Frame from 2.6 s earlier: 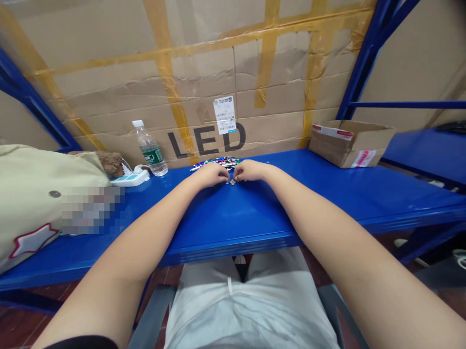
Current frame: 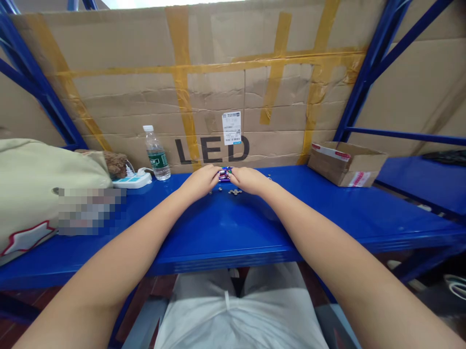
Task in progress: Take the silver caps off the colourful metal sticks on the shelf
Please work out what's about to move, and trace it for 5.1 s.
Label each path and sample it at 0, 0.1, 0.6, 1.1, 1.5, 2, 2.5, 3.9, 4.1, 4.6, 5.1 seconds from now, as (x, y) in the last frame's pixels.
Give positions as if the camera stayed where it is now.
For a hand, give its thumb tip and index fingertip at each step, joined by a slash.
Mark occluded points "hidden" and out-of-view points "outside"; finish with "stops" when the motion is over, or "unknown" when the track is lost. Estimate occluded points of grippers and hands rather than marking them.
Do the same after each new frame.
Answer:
blue metal stick: (224, 170) (224, 170) (229, 180) (217, 177) (224, 177) (223, 174) (223, 174) (199, 184) (199, 187) (199, 199) (199, 199)
small silver clip: hidden hidden (237, 162) (262, 187) hidden hidden hidden hidden hidden (262, 190) hidden
left hand: (220, 174)/(223, 174) (220, 175)/(223, 175) (230, 185)/(235, 183) (221, 180)/(226, 175) (222, 181)/(228, 175) (223, 175)/(226, 175) (224, 175)/(222, 179) (203, 182)/(203, 181) (198, 189)/(199, 187) (264, 232)/(266, 223) (227, 193)/(233, 192)
right hand: (228, 175)/(232, 178) (229, 175)/(233, 178) (238, 160)/(238, 172) (261, 184)/(275, 188) (229, 175)/(235, 182) (229, 173)/(233, 177) (228, 174)/(232, 177) (234, 185)/(237, 190) (225, 193)/(226, 195) (238, 175)/(239, 180) (241, 190)/(238, 190)

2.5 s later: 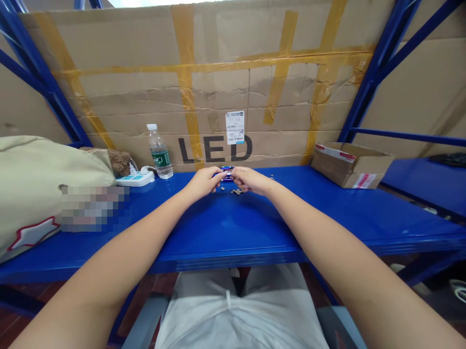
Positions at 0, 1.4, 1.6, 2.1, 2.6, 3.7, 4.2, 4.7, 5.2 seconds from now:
blue metal stick: (226, 174) (202, 183) (202, 186) (202, 198) stops
left hand: (227, 174)/(225, 179) (205, 181)/(206, 180) (201, 187)/(202, 186) (267, 232)/(269, 223) (230, 193)/(236, 192) (216, 185)/(214, 186) (219, 188)/(223, 187) (215, 188)/(215, 187) (230, 184)/(229, 182)
right hand: (231, 173)/(235, 177) (236, 185)/(240, 189) (228, 192)/(229, 194) (241, 175)/(242, 179) (244, 190)/(240, 189) (236, 182)/(234, 183) (238, 180)/(236, 179) (237, 181)/(236, 182) (243, 176)/(240, 177)

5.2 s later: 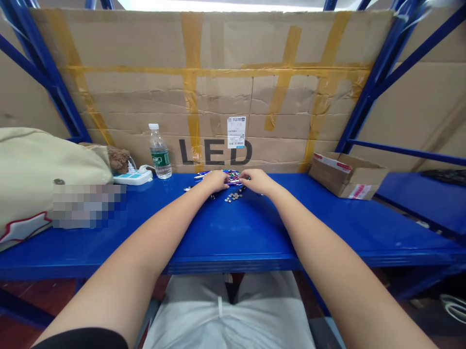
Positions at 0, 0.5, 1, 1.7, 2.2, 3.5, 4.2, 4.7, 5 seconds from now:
purple-blue metal stick: hidden (232, 173) (232, 172) (233, 167) (224, 172) (233, 171) (235, 169) (235, 174) (221, 185)
small silver clip: hidden hidden hidden (240, 168) (264, 192) hidden hidden hidden hidden
left hand: (229, 187)/(228, 185) (228, 174)/(231, 172) (228, 172)/(230, 172) (228, 167)/(231, 168) (227, 173)/(229, 174) (232, 171)/(235, 171) (235, 166)/(230, 179) (236, 177)/(231, 185) (227, 191)/(224, 194)
right hand: (243, 180)/(240, 181) (235, 178)/(230, 172) (239, 177)/(240, 182) (238, 168)/(238, 177) (261, 192)/(272, 194) (240, 171)/(248, 176) (240, 170)/(247, 173) (239, 175)/(243, 177) (240, 179)/(244, 181)

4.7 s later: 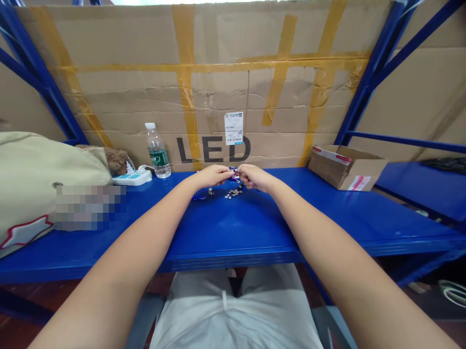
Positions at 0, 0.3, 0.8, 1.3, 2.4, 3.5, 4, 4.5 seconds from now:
purple-blue metal stick: (233, 171) (219, 182) (215, 180) (215, 177) (220, 186) (192, 188) (192, 189) hidden
left hand: (235, 174)/(229, 182) (226, 188)/(223, 192) (221, 187)/(221, 186) (221, 181)/(223, 181) (226, 195)/(225, 194) (198, 185)/(199, 187) (209, 190)/(208, 190) (204, 197)/(204, 195)
right hand: (238, 172)/(241, 174) (239, 176)/(242, 178) (237, 181)/(241, 184) (237, 181)/(240, 185) (242, 187)/(245, 190) (218, 197)/(218, 200) (225, 185)/(224, 186) (242, 199)/(242, 198)

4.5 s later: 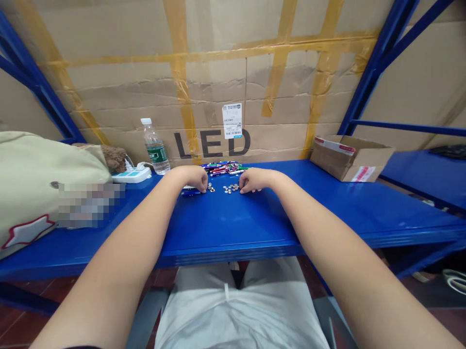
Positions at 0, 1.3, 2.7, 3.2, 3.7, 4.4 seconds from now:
left hand: (203, 192)/(203, 190) (228, 187)/(228, 188) (230, 191)/(232, 191) (230, 191)/(230, 191) (229, 191)/(230, 191) (230, 196)/(229, 193)
right hand: (242, 193)/(242, 192) (273, 174)/(270, 173) (247, 192)/(247, 191) (249, 192)/(247, 192) (246, 184)/(242, 184) (243, 192)/(242, 192)

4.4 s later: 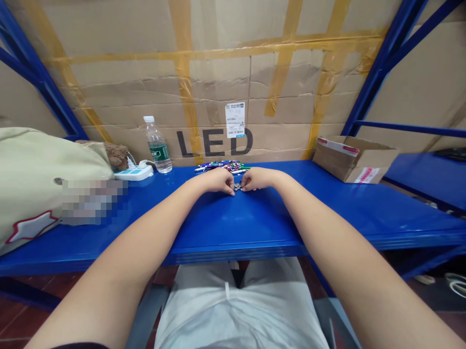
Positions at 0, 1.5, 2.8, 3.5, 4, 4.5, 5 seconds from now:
dark metal stick: hidden hidden (227, 169) (216, 169) (217, 170) (218, 170) (227, 167)
left hand: (232, 195)/(231, 192) (249, 174)/(245, 174) (226, 173)/(231, 172) (224, 168)/(220, 175) unknown
right hand: (245, 191)/(244, 191) (249, 199)/(253, 195) (234, 169)/(233, 172) (243, 181)/(243, 183) (246, 185)/(243, 186) (244, 182)/(242, 184) (230, 173)/(226, 171)

